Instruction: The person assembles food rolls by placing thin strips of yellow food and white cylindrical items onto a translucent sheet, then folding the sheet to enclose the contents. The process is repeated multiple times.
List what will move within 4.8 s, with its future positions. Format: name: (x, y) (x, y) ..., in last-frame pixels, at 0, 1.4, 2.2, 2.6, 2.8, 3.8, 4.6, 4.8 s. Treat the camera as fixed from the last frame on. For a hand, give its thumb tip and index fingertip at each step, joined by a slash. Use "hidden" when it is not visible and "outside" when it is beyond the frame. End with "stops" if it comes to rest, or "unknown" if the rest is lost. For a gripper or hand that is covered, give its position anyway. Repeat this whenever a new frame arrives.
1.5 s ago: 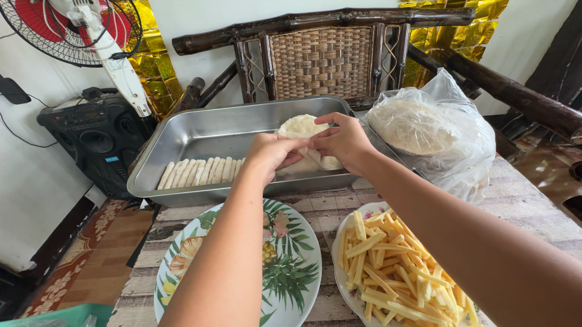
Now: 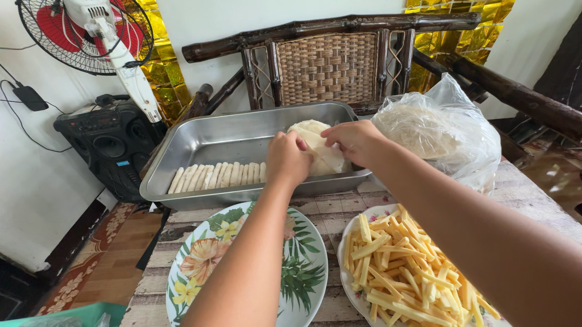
translucent round spring roll wrapper: (316, 141) (356, 133) (309, 215) (286, 274) (270, 273) (243, 312) (260, 314) (260, 314)
left hand: (307, 158)/(303, 151) (303, 154)/(307, 149) (273, 169)/(290, 169) (267, 212)/(272, 213) (257, 223)/(262, 220) (243, 308)/(237, 303) (359, 272)/(355, 264) (356, 270)/(354, 264)
right hand: (329, 144)/(324, 134) (365, 116)/(361, 112) (292, 183)/(258, 151) (299, 233)/(286, 201) (300, 224)/(299, 214) outside (385, 265)/(384, 244) (390, 261)/(386, 245)

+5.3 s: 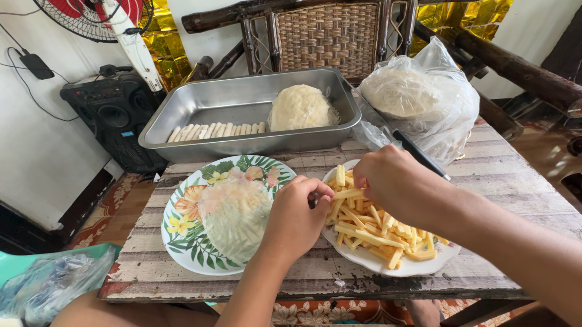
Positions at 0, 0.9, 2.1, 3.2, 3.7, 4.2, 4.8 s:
translucent round spring roll wrapper: (236, 218) (236, 218) (236, 218) (236, 218) (227, 216) (221, 213) (227, 206)
thin yellow cheese strip: (347, 193) (351, 179) (351, 156) (264, 224) (257, 227) hidden hidden
left hand: (326, 200)/(329, 197) (364, 187)/(355, 173) (355, 168)/(354, 165) (263, 234)/(260, 221) (263, 255)/(258, 244) (261, 248)/(251, 238) (242, 227)/(234, 217)
right hand: (362, 190)/(364, 190) (360, 177)/(361, 167) (360, 160)/(361, 161) (287, 205)/(288, 199) (277, 249)/(270, 241) (264, 228)/(265, 225) (261, 245)/(248, 236)

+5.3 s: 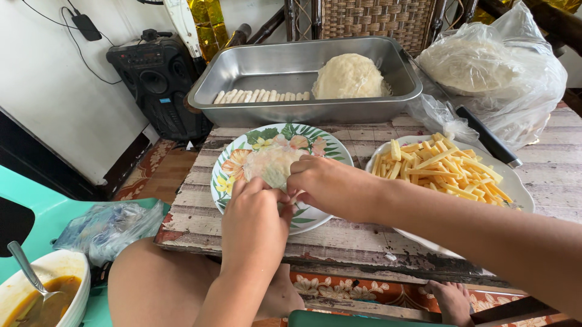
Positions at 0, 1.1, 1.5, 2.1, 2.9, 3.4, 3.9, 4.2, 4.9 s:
left hand: (287, 208)/(287, 200) (282, 199)/(281, 194) (279, 201)/(277, 193) (275, 190)/(274, 189) (277, 187)/(272, 182) (271, 178)/(274, 177) (274, 178)/(273, 175) (278, 177)/(273, 175) (272, 170)/(272, 163)
right hand: (302, 203)/(295, 200) (300, 197)/(294, 191) (294, 192)/(291, 188) (292, 188)/(286, 183) (301, 176)/(291, 175) (298, 172)/(293, 169) (292, 178)/(286, 173) (290, 173)/(286, 168) (286, 171)/(280, 166)

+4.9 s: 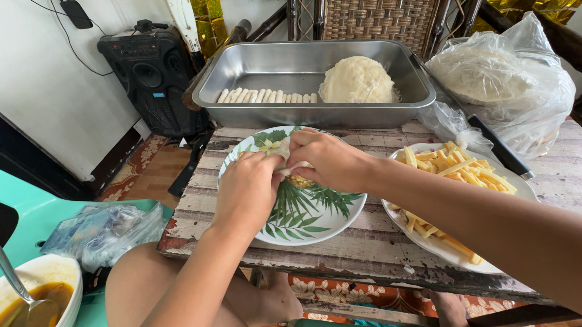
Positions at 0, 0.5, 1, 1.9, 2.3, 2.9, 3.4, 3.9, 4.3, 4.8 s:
translucent round spring roll wrapper: (286, 167) (284, 164) (281, 162) (280, 163) (280, 160) (275, 158) (272, 154) stops
left hand: (281, 175)/(280, 167) (277, 171)/(278, 166) (273, 167)/(272, 162) (276, 167)/(271, 166) (268, 165)/(267, 155) (264, 163)/(265, 152) (266, 161)/(265, 159) (267, 161)/(268, 158) (266, 160)/(266, 156) (266, 160)/(258, 131)
right hand: (295, 176)/(289, 170) (292, 173)/(284, 168) (287, 170)/(279, 164) (287, 169)/(281, 163) (284, 169)/(275, 169) (282, 164)/(272, 159) (280, 159)/(273, 155) stops

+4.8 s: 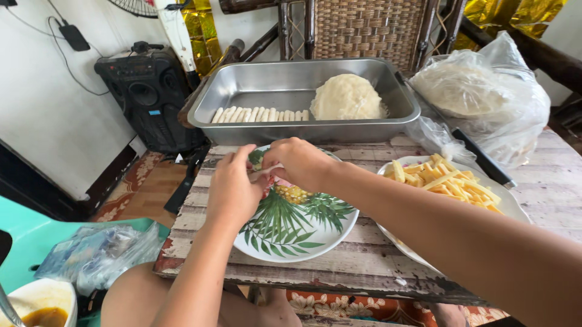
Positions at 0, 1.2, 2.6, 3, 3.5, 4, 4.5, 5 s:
translucent round spring roll wrapper: (264, 171) (278, 114) hidden hidden (306, 118) stops
translucent round spring roll wrapper: hidden (348, 88) (356, 89) (349, 88) (354, 74) (345, 47) (310, 57) (263, 129)
left hand: (261, 176)/(253, 148) (270, 109)/(273, 112) (349, 98)/(348, 97) (347, 96)/(341, 88) (340, 81)/(335, 78) (327, 43)/(324, 39) (286, 42)/(292, 36) (238, 114)/(249, 120)
right hand: (276, 175)/(268, 170) (278, 121)/(290, 119) (363, 104)/(354, 93) (354, 89)/(349, 83) (351, 63)/(346, 61) (352, 27)/(346, 25) (325, 32)/(317, 31) (287, 110)/(278, 112)

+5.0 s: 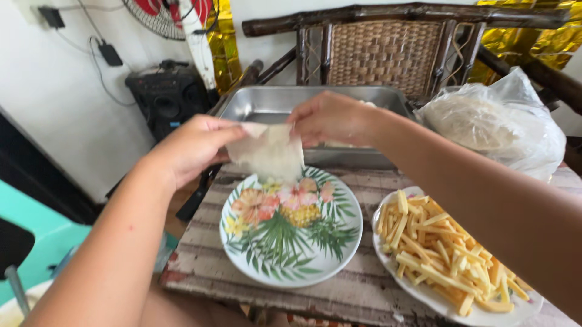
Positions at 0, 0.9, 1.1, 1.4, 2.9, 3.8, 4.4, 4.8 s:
translucent round spring roll wrapper: (268, 152) (295, 238) stops
thin yellow cheese strip: (402, 202) (402, 202) (402, 200) (383, 197) (401, 184) (410, 158) (362, 160) (334, 197)
left hand: (247, 134)/(257, 140) (292, 227)/(291, 224) (291, 225)/(292, 222) (289, 223)/(292, 222) (394, 194)/(396, 200) (441, 234)/(434, 199) (320, 213)/(322, 206) (323, 266)/(321, 248)
right hand: (293, 132)/(285, 133) (401, 212)/(379, 206) (404, 214)/(386, 205) (385, 210)/(381, 194) (409, 192)/(407, 187) (405, 146)/(396, 147) (356, 153)/(348, 154) (330, 201)/(322, 196)

